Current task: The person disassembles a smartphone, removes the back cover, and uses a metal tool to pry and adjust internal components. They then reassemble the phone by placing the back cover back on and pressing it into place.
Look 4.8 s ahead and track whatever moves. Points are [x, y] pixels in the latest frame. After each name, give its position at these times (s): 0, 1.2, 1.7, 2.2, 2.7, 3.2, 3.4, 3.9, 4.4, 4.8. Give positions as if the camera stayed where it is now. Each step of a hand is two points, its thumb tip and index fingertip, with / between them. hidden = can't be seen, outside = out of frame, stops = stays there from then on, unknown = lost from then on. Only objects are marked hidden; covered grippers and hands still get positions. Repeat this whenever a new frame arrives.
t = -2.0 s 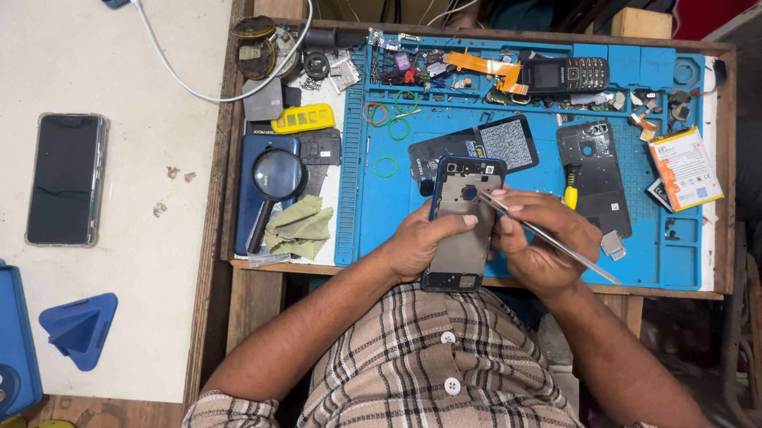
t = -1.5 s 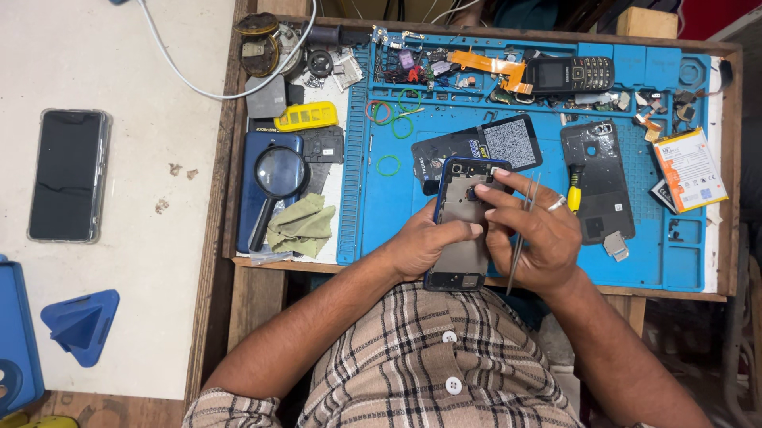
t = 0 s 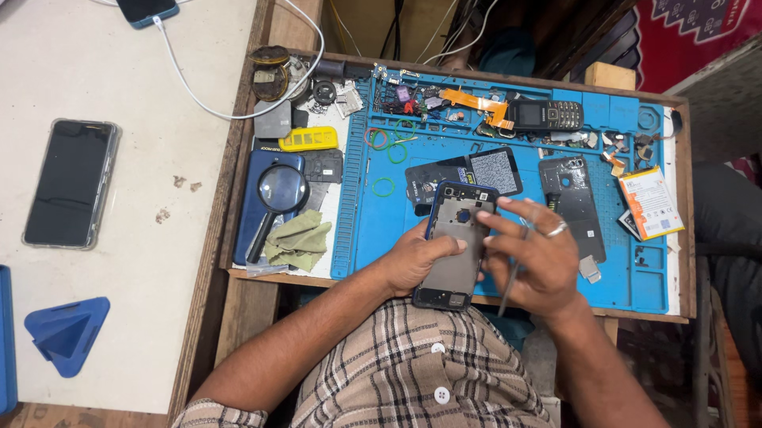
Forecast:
blue smartphone without back cover: [455, 246] [459, 247] [461, 249] [459, 249] [436, 215] [428, 214] [445, 217] [459, 200] [504, 229] [486, 203]
metal tweezers: [516, 267] [544, 261] [515, 259] [516, 259] [517, 256] [499, 239] [504, 217] stops
left hand: [459, 246]/[477, 223] [443, 206]/[495, 227] [448, 210]/[489, 219] [437, 205]/[488, 220] [400, 177]/[456, 171] [444, 200]/[431, 155] [475, 235]/[437, 159] [473, 236]/[430, 150] [453, 246]/[477, 217] [457, 225]/[394, 146]
right hand: [497, 244]/[496, 239] [519, 236]/[512, 220] [487, 231]/[494, 226] [488, 230]/[496, 225] [498, 234]/[500, 222] [513, 228]/[498, 204] [494, 241]/[484, 209] [479, 256]/[483, 208] [508, 239]/[541, 188] [510, 229]/[520, 216]

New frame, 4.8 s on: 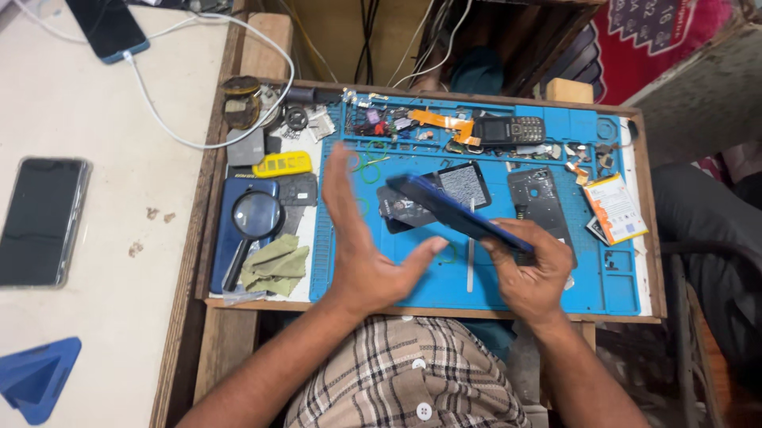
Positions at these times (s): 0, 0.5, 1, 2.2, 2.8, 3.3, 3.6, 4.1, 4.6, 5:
blue smartphone without back cover: [460, 215] [415, 210] [416, 209] [408, 209] [415, 214] [428, 221] [428, 220] [428, 224] [421, 218] [419, 214]
left hand: [430, 238]/[364, 165] [441, 199]/[402, 163] [453, 204]/[408, 165] [434, 213]/[384, 155] [448, 215]/[393, 160] [471, 224]/[420, 174] [471, 225]/[422, 175] [471, 228]/[421, 180] [453, 211]/[412, 168] [456, 208]/[414, 159]
right hand: [484, 239]/[493, 227] [465, 258]/[459, 236] [464, 251]/[459, 235] [459, 261]/[450, 238] [466, 262]/[457, 241] [469, 261]/[464, 245] [468, 260]/[462, 243] [469, 263]/[464, 243] [474, 268]/[463, 247] [466, 267]/[454, 247]

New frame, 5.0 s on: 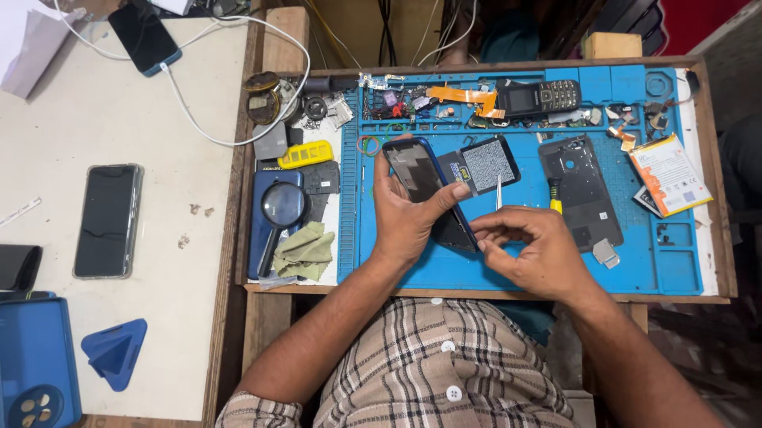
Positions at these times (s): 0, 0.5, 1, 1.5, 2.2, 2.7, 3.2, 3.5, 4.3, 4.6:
blue smartphone without back cover: [431, 196] [436, 197] [435, 206] [439, 207] [435, 197] [433, 200] [441, 204] [438, 207] [404, 213] [407, 216]
left hand: [465, 186]/[420, 140] [474, 195]/[420, 140] [474, 204]/[423, 156] [475, 205]/[426, 154] [476, 192]/[428, 152] [476, 197]/[425, 150] [457, 189]/[428, 148] [440, 191]/[422, 149] [362, 167]/[433, 148] [358, 163]/[435, 149]
right hand: [487, 247]/[472, 227] [487, 250]/[480, 229] [484, 248]/[482, 230] [486, 245]/[482, 227] [482, 237]/[478, 223] [480, 237]/[479, 224] [475, 223]/[470, 198] [469, 216]/[468, 195] [522, 224]/[501, 203] [520, 230]/[488, 215]

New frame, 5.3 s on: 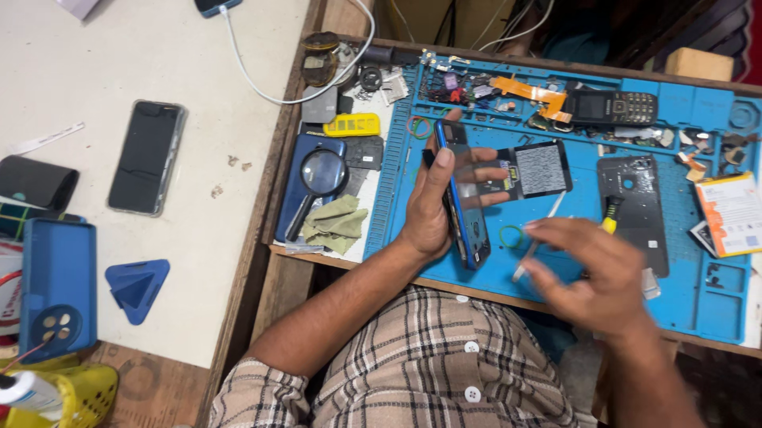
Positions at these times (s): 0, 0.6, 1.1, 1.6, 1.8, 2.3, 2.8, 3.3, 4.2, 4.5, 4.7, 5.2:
blue smartphone without back cover: [462, 195] [484, 188] [488, 190] [465, 197] [454, 196] [448, 198] [463, 198] [468, 202] stops
metal tweezers: [539, 234] [539, 234] [539, 234] [539, 234] [560, 246] [550, 246] [659, 257] [606, 250] [591, 278] [560, 311] stops
left hand: [440, 153]/[454, 115] [492, 190]/[458, 113] [496, 199]/[463, 111] [449, 188]/[475, 113] [426, 186]/[475, 114] [418, 188]/[471, 117] [440, 185]/[480, 116] [447, 191]/[486, 121] [445, 190]/[487, 127] [443, 186]/[482, 122] [447, 185]/[482, 122] [450, 187]/[487, 125]
right hand: [529, 256]/[533, 225] [502, 262]/[507, 223] [506, 262]/[508, 224] [560, 248]/[540, 225] [569, 245]/[547, 229] [572, 252]/[547, 232] [570, 248]/[584, 240] [520, 252]/[539, 244] [508, 277]/[528, 268] [478, 287]/[509, 290] [475, 289]/[506, 292] [477, 295]/[506, 291]

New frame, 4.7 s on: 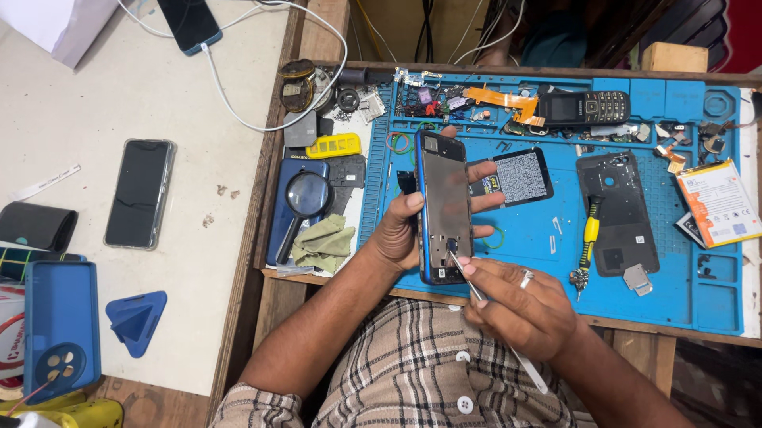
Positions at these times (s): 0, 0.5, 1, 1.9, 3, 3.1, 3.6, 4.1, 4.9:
metal tweezers: [499, 323] [505, 325] [509, 327] [528, 284] [508, 318] [509, 319] [488, 323] [499, 322] [541, 303]
left hand: [420, 198]/[455, 132] [423, 200]/[460, 134] [423, 200]/[465, 138] [429, 208]/[470, 140] [421, 197]/[474, 151] [421, 197]/[472, 149] [422, 195]/[467, 148] [428, 197]/[473, 151] [414, 179]/[481, 156]
right hand: [460, 298]/[488, 300] [463, 303]/[489, 298] [467, 303]/[497, 304] [486, 276]/[508, 267] [466, 295]/[487, 294] [467, 296]/[484, 293] [454, 301]/[475, 302] [458, 306]/[487, 307] [499, 282]/[515, 271]

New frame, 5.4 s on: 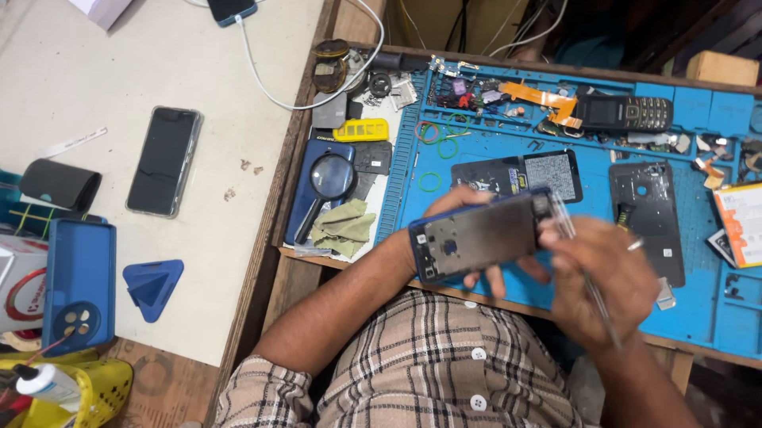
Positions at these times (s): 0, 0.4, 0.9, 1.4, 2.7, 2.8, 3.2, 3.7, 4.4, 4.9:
blue smartphone without back cover: [482, 235] [498, 257] [545, 214] [547, 214] [533, 246] [531, 249] [535, 249] [534, 253] stops
metal tweezers: [587, 273] [607, 253] [645, 259] [631, 288] [650, 274] [636, 275] [622, 276] stops
left hand: [485, 192]/[541, 236] [502, 195]/[545, 278] [440, 168]/[502, 197] [458, 203]/[476, 99] [492, 190]/[576, 212] [493, 192]/[574, 213] [499, 195]/[575, 227] [501, 197]/[577, 227] [506, 201]/[577, 226] [510, 206]/[577, 226]
right hand: [548, 245]/[549, 232] [560, 224]/[546, 219] [616, 222]/[584, 220] [611, 244]/[584, 231] [622, 257]/[626, 225] [602, 256]/[607, 233] [582, 247]/[591, 241] [579, 248]/[587, 243] stops

